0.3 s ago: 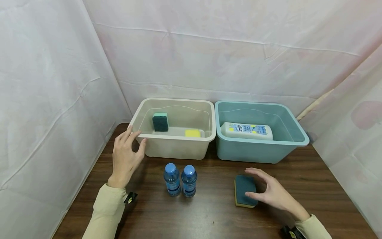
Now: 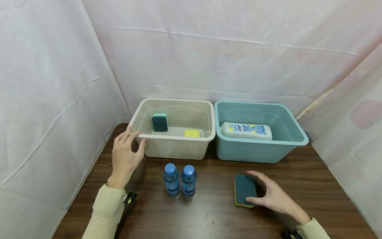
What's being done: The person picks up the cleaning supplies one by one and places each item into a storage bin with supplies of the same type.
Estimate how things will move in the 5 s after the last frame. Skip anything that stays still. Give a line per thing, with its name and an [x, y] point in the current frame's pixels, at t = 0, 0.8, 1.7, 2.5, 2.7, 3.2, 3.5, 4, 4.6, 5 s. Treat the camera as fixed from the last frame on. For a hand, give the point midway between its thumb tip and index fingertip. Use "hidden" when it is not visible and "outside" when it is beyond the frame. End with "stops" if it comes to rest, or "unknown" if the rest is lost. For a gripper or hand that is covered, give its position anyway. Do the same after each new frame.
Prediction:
yellow sponge with dark blue scouring pad: [245, 191] [245, 190] [244, 187] [245, 183] [246, 183] [246, 180] [245, 177] [244, 173] [244, 165] [242, 160]
right hand: [247, 186] [246, 191] [247, 187] [250, 183] [250, 182] [249, 180] [249, 177] [247, 172] [247, 165] [245, 159]

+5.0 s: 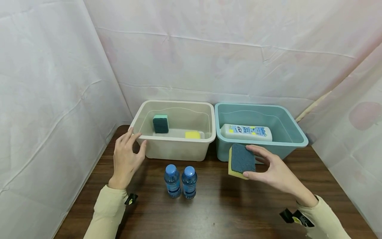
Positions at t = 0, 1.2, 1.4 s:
yellow sponge with dark blue scouring pad: [242, 161] [231, 145] [229, 143]
right hand: [245, 160] [235, 144] [233, 142]

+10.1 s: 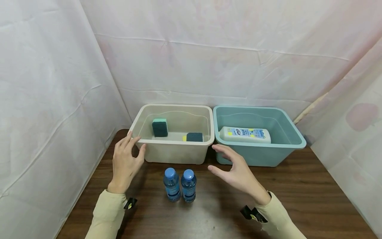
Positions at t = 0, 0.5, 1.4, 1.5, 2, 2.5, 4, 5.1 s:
right hand: [210, 157] [217, 159] [235, 155] [238, 155] [251, 153] [264, 150] [286, 145] [284, 147]

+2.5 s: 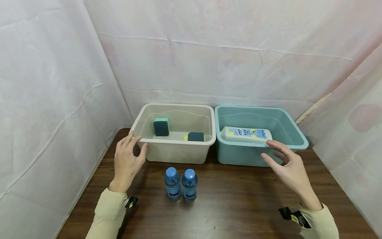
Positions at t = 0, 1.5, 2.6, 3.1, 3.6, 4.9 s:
left hand: [141, 142] [141, 142] [140, 142] [139, 141] [141, 140] [169, 165]
right hand: [265, 150] [288, 146] [286, 147] stops

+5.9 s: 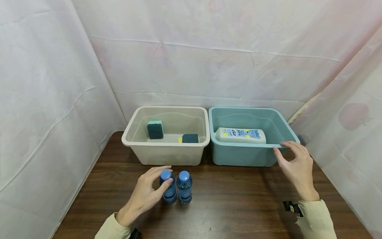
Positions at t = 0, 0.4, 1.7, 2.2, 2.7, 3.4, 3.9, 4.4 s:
small blue bottle with blue cap: [168, 187] [168, 186] [163, 177] [165, 169] [173, 163] [183, 157] [187, 153] [196, 151]
left hand: [171, 177] [170, 177] [164, 166] [167, 158] [175, 151] [186, 144] [192, 141] [200, 139]

